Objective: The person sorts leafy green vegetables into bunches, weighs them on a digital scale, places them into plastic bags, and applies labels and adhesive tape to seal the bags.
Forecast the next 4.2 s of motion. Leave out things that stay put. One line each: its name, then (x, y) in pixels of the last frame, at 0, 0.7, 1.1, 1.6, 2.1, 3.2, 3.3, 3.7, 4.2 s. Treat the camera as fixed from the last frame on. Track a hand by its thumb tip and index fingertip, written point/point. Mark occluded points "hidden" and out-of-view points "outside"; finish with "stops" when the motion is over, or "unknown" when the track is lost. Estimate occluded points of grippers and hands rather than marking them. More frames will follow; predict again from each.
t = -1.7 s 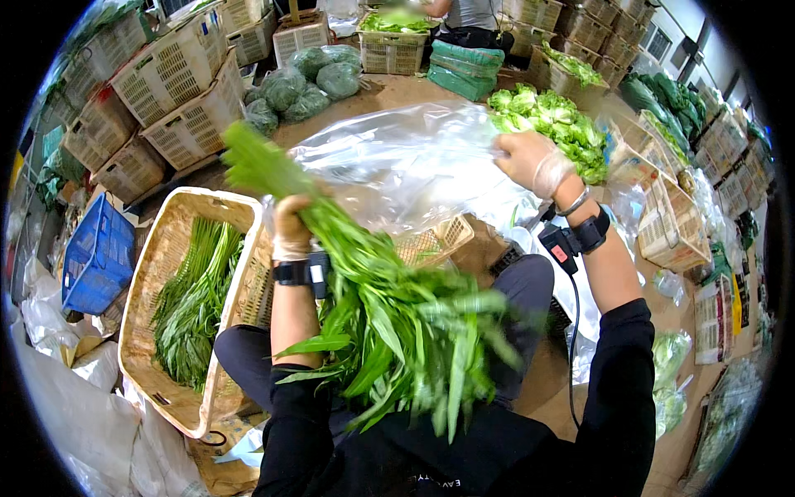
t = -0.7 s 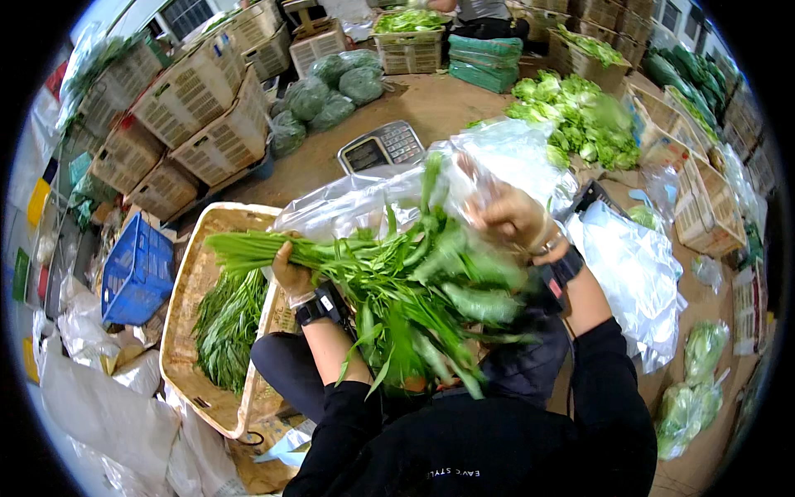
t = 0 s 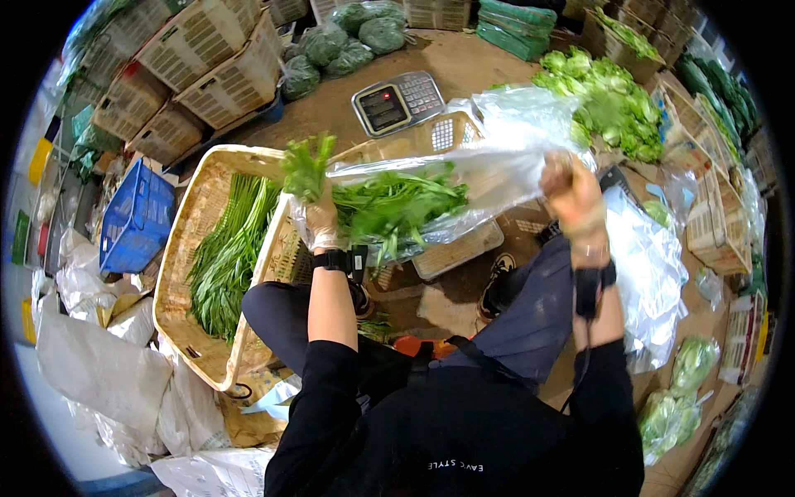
bunch of water spinach: (366, 201) (438, 194) (424, 183) (430, 185) (447, 182) (374, 214) stops
clear plastic bag: (460, 189) (474, 171) (441, 183) (445, 182) (447, 174) (411, 195) (396, 195) (363, 219) (363, 219)
bunch of water spinach: (231, 258) (231, 258) (231, 258) (231, 258) (231, 258) (154, 242) (145, 238) (181, 265) (192, 287)
left hand: (315, 189)/(297, 180) (405, 207)/(389, 192) (395, 217)/(370, 192) (364, 228)/(347, 215) (368, 206)/(372, 209) (126, 272)/(123, 259) (103, 298)/(98, 283) (130, 324)/(129, 297) (260, 241)/(266, 225)
right hand: (556, 160)/(547, 162) (547, 120)/(547, 110) (420, 200)/(407, 191) (407, 203)/(394, 199) (419, 211)/(412, 210) (401, 261)/(399, 253) (373, 262)/(366, 251) (303, 229)/(288, 208) (326, 250)/(302, 225)

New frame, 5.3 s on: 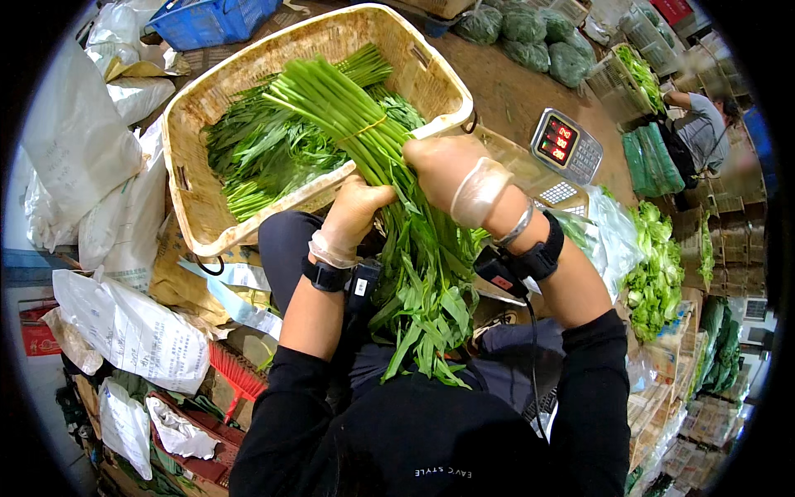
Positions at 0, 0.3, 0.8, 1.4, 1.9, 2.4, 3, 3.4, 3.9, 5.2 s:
bunch of water spinach: (400, 193) (399, 190) (257, 122) (368, 178) (378, 179) (378, 161) (375, 185) (366, 183) (364, 185) (349, 191)
left hand: (398, 188)/(403, 162) (398, 192)/(405, 167) (203, 193)/(196, 165) (383, 234)/(369, 219) (365, 228)/(369, 222) (367, 210)/(375, 192) (370, 221)/(380, 208) (384, 225)/(388, 211) (376, 225)/(373, 213) (344, 223)/(353, 211)
right hand: (426, 168)/(421, 164) (418, 101)/(423, 99) (368, 293)/(343, 250) (389, 235)/(386, 227) (420, 204)/(403, 209) (415, 179)/(411, 175) (416, 202)/(416, 211) (407, 186)/(420, 189) (377, 217)/(382, 213) (401, 245)/(406, 248)

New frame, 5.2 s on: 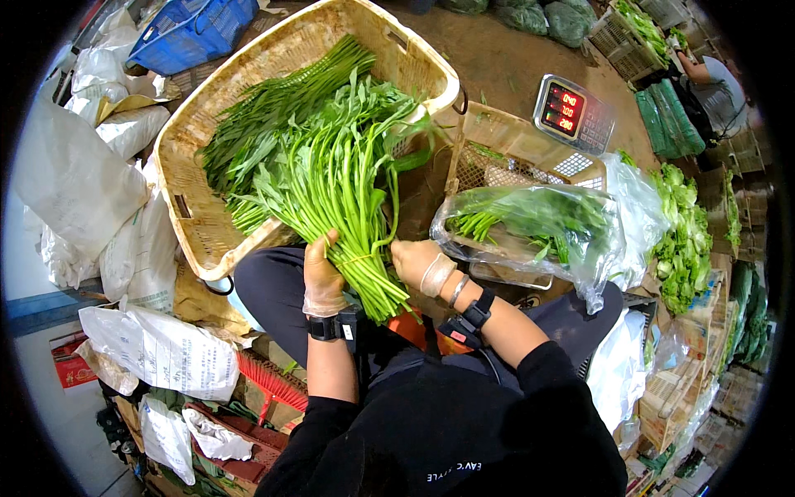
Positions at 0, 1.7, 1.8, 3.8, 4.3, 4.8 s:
bunch of water spinach: (342, 193) (319, 220) (317, 221) (419, 187) (347, 178) (362, 185)
left hand: (330, 233)/(340, 219) (312, 241)/(324, 212) (312, 240)/(323, 211) (369, 203)/(390, 193) (370, 221)/(363, 201) (370, 228)/(371, 212)
right hand: (394, 247)/(400, 249) (394, 327)/(399, 253) (404, 324)/(407, 253) (462, 186)/(450, 188) (373, 173)/(390, 150) (388, 191)/(413, 152)

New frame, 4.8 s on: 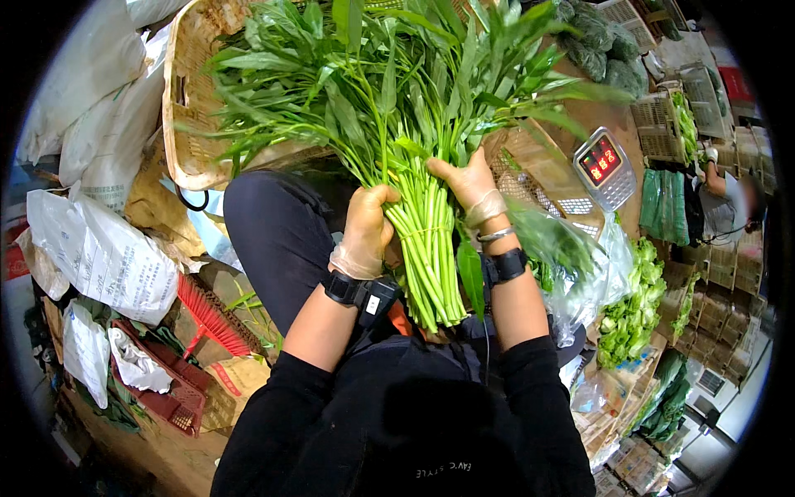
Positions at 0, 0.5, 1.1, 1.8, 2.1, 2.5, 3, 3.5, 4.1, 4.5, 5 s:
bunch of water spinach: (404, 143) (389, 140) (393, 143) (395, 148) (393, 147) (389, 147) (393, 146) (400, 144) (401, 142) (389, 133) (398, 143)
left hand: (396, 191)/(402, 174) (395, 198)/(399, 168) (388, 195)/(396, 165) (407, 192)/(392, 163) (420, 206)/(382, 158) (413, 202)/(343, 152) (400, 207)/(360, 142) (413, 202)/(361, 146) (400, 191)/(362, 144) (402, 189)/(383, 158) (394, 189)/(396, 173)
right hand: (431, 161)/(465, 132) (423, 149)/(421, 147) (493, 122)/(488, 119) (430, 194)/(432, 184) (424, 165)/(427, 165) (450, 198)/(427, 187) (538, 116)/(535, 106) (435, 194)/(441, 175) (416, 161)/(426, 138) (396, 171)/(400, 152) (419, 217)/(419, 219)

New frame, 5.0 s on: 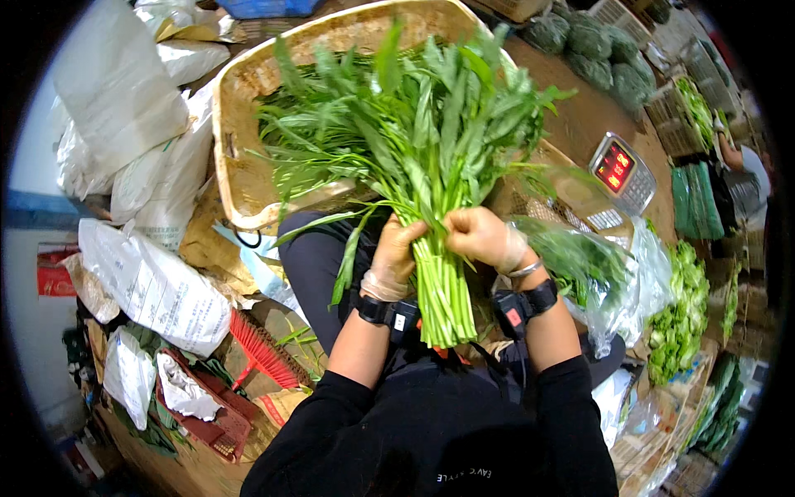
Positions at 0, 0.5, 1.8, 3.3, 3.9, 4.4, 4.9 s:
clear plastic bag: (574, 267) (574, 267) (625, 296) (638, 299) (601, 256) (585, 263) (583, 266)
bunch of water spinach: (425, 180) (434, 180) (569, 192) (566, 207) (552, 254) (584, 259) (582, 259)
left hand: (425, 220)/(427, 207) (431, 218)/(443, 208) (604, 265)/(604, 235) (554, 233)/(560, 223) (548, 247)/(553, 245) (550, 218)/(558, 187) (551, 220)/(543, 231)
right hand: (448, 242)/(449, 244) (474, 239)/(467, 207) (680, 292)/(669, 279) (674, 301)/(673, 268) (687, 302)/(674, 275) (661, 315)/(651, 308) (643, 309)/(634, 294)

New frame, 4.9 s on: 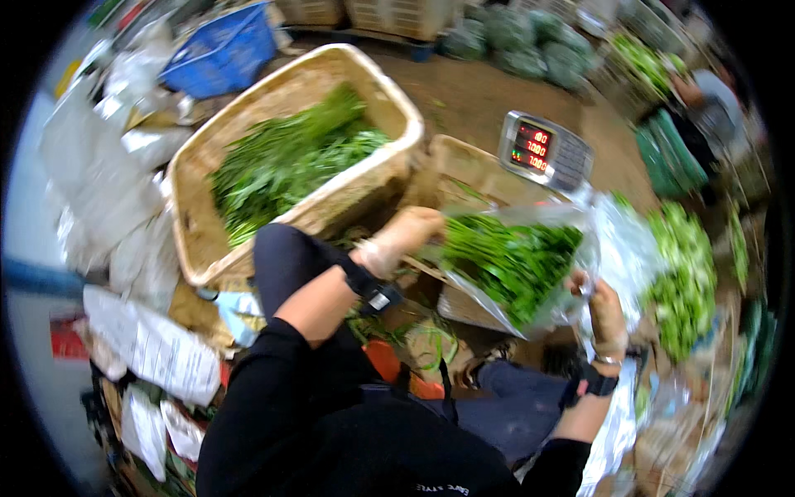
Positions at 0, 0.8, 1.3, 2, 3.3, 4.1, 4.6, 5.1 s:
clear plastic bag: (515, 261) (502, 262) (502, 262) (502, 262) (501, 262) (481, 259) stops
bunch of water spinach: (503, 255) (498, 246) (498, 246) (498, 246) (502, 268) (483, 265) stops
left hand: (442, 225)/(440, 238) (251, 172)/(257, 173) (300, 125)/(300, 121) (365, 199)/(366, 196) (477, 288)/(477, 282) (486, 254)/(484, 256) (478, 247)/(476, 240) (454, 267)/(451, 253)
right hand: (589, 288)/(575, 275) (658, 243)/(653, 238) (656, 269)/(659, 271) (616, 260)/(630, 257) (486, 235)/(466, 239) (523, 244)/(519, 242) (483, 231)/(481, 225) (453, 247)/(452, 245)

